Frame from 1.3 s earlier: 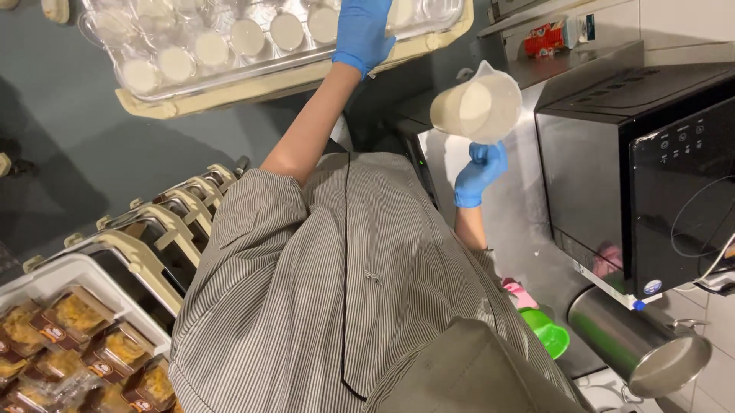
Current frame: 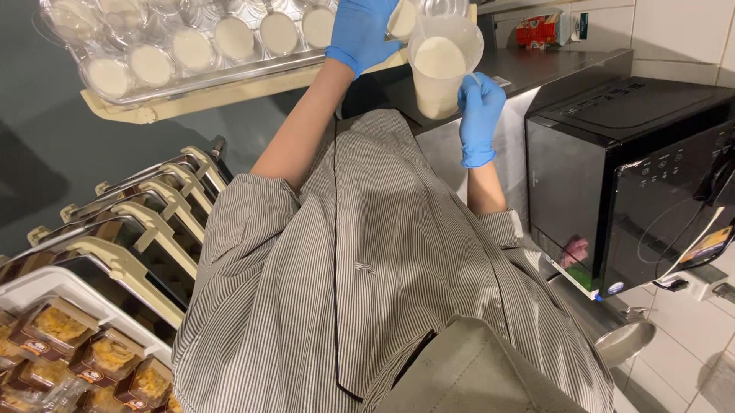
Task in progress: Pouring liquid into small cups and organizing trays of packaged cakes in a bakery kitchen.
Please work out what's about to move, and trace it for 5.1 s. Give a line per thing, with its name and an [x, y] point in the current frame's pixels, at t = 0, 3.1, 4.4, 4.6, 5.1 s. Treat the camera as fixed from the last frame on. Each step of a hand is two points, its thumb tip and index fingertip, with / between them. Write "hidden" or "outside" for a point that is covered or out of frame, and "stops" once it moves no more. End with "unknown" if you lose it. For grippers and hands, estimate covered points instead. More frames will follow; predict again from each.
clear plastic measuring jug: [443, 65] [488, 60] [484, 58] [485, 53] [503, 76]
small clear cup of white liquid: [401, 17] [445, 13] [445, 8] stops
left hand: [400, 38]/outside [432, 22]/[431, 3] [432, 21]/[433, 3] [440, 19]/outside outside
right hand: [467, 78]/[465, 99] [510, 54]/[501, 77] [505, 49]/[494, 73] [507, 51]/[494, 72] [529, 114]/[513, 126]

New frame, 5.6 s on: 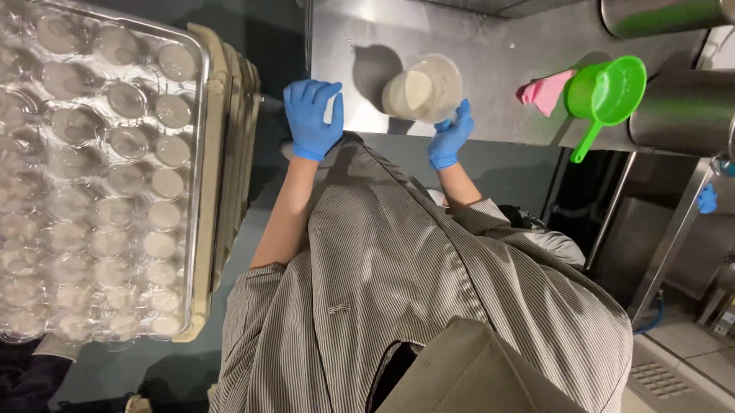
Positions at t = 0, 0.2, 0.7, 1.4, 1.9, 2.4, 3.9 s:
clear plastic measuring jug: [423, 89] [478, 88] [497, 76] stops
metal tray of small filled cups: [80, 178] [80, 178] [80, 178] [80, 178] [80, 178] [80, 178] [22, 218]
beige tray rack trolley: [149, 184] [149, 184] [149, 184] [149, 184] [149, 184] [149, 171] [63, 190]
pink cloth: [547, 91] [547, 91] [547, 91] [548, 76] [511, 107] stops
small clear cup of white liquid: [176, 61] [176, 61] [176, 61] [176, 61] [176, 61] [176, 61] outside
left hand: [335, 94]/[332, 88] [352, 136]/[350, 134] [352, 202]/[347, 205] [362, 200]/[360, 201] [254, 296]/[241, 296] [146, 329]/[150, 315] [216, 267]/[210, 263]
right hand: [467, 106]/[456, 100] [506, 112]/[498, 105] [535, 89]/[554, 90] [534, 76]/[542, 53] [489, 154]/[492, 148] [246, 137]/[234, 119] [42, 18]/outside

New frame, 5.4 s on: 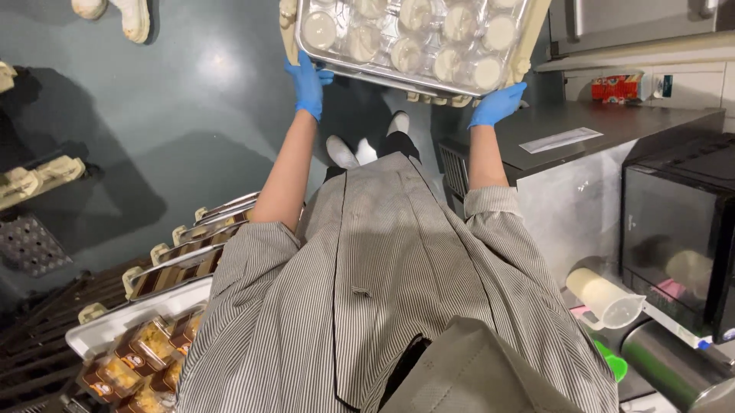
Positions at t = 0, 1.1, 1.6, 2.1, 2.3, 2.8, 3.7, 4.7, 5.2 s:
metal tray of small filled cups: [413, 17] outside outside [408, 9] [397, 22] [396, 58] [400, 138] [388, 209] [383, 195]
beige tray rack trolley: [413, 34] outside stops
small clear cup of white liquid: hidden hidden hidden hidden hidden hidden hidden [466, 79] [461, 64]
left hand: [301, 46]/[293, 49] outside [284, 6]/outside [267, 61]/[295, 59] [255, 73]/[289, 76] [249, 8]/[309, 25] [258, 118]/[301, 118] [273, 211]/[294, 199] [271, 205]/[290, 197]
right hand: [525, 81]/[518, 78] [496, 61]/[481, 53] [502, 77]/[482, 68] [495, 83]/[484, 63] [482, 97]/[474, 64] [472, 139]/[467, 109] [456, 197]/[453, 177] [455, 243]/[449, 227] [451, 241]/[444, 224]

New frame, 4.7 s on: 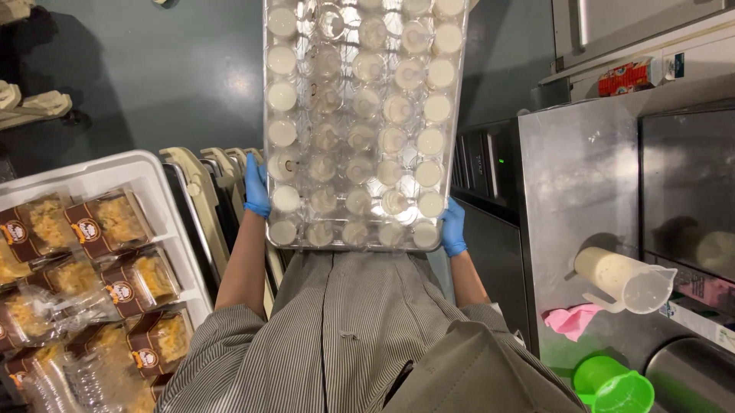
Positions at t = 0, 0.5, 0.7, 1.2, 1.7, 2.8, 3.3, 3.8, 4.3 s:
metal tray of small filled cups: [362, 103] [361, 97] [362, 93] [364, 100] [364, 115] [369, 79] [361, 99] hidden hidden
small clear cup of white liquid: [450, 6] outside outside outside [445, 29] hidden hidden hidden hidden
left hand: [249, 156]/[273, 150] [248, 153]/[270, 149] [250, 152]/[273, 150] [250, 151]/[271, 152] [254, 146]/[274, 145] [288, 53]/[310, 61] [274, 83]/[300, 83] [282, 59]/[291, 51] [267, 36]/[257, 27]
right hand: [439, 208]/[434, 192] [435, 204]/[429, 187] [436, 201]/[430, 187] [435, 198]/[428, 188] [435, 195]/[427, 184] [420, 140]/[409, 133] [429, 132]/[417, 123] [436, 92]/[423, 85] [464, 67]/[458, 57]

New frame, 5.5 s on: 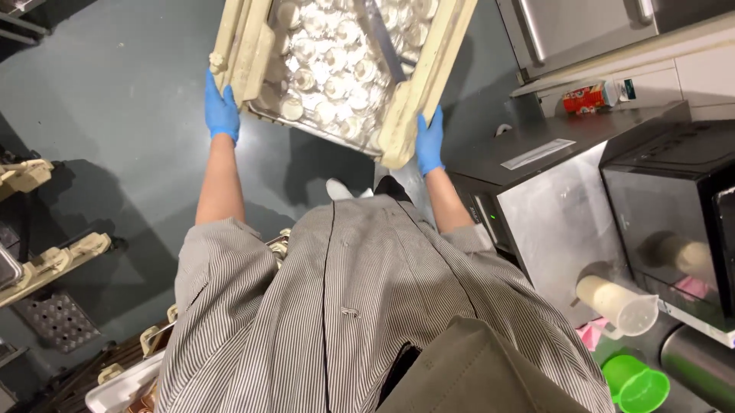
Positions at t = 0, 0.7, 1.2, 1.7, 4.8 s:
beige tray rack trolley: [339, 57] [334, 105] [338, 79] [335, 106] [285, 82]
left hand: [228, 84]/[206, 66] [390, 154]/[361, 128] [376, 163]/[356, 130] [375, 210]/[354, 190] unknown
right hand: [421, 113]/[435, 100] [376, 197]/[371, 194] [407, 89]/[413, 81] [421, 112]/[413, 100] [112, 192]/[105, 186]

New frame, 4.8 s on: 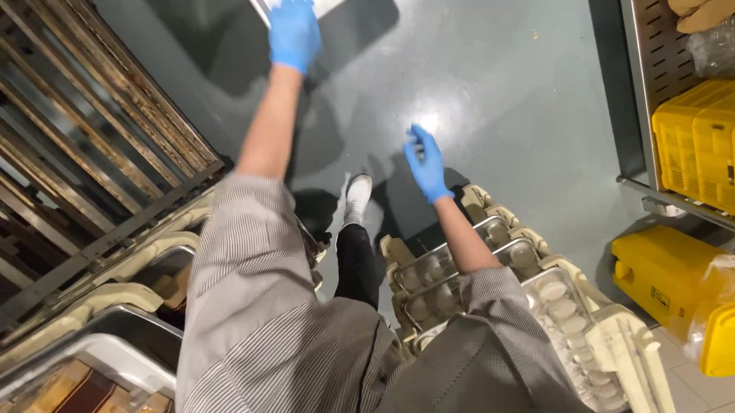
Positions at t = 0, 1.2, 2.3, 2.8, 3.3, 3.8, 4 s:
right hand: [410, 145]/[415, 126] outside outside outside outside outside outside

